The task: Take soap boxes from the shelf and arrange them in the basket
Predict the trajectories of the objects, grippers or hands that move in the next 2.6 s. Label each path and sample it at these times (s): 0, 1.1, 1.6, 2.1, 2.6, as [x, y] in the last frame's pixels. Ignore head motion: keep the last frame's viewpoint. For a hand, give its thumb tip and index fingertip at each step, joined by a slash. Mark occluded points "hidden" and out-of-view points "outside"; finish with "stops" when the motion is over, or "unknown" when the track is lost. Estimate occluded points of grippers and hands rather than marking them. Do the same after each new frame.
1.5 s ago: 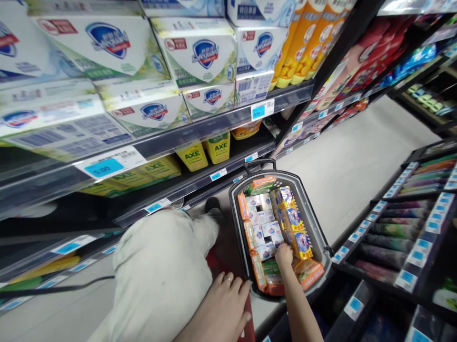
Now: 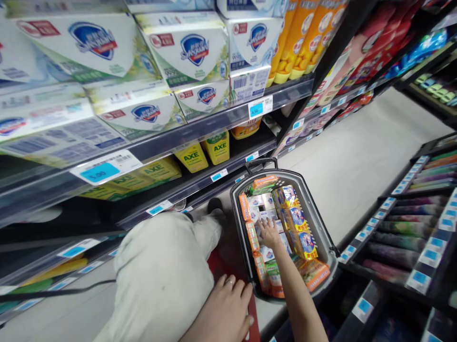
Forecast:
right hand: [260, 237]/[259, 221] [283, 245]/[288, 244] [272, 255]/[267, 243] [270, 260]/[270, 246] unknown

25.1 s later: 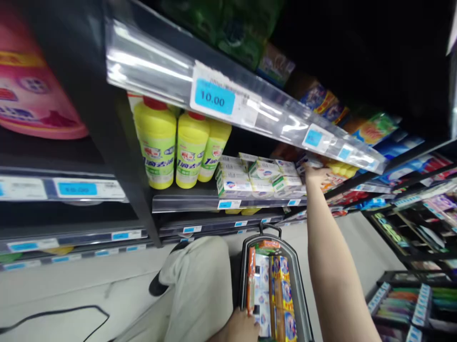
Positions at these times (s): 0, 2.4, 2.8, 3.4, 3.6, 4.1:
white and blue Safeguard soap box: [308, 165] hidden [266, 326] [261, 307] [261, 305] [267, 305]
left hand: outside/[256, 335] outside outside/[255, 341] stops

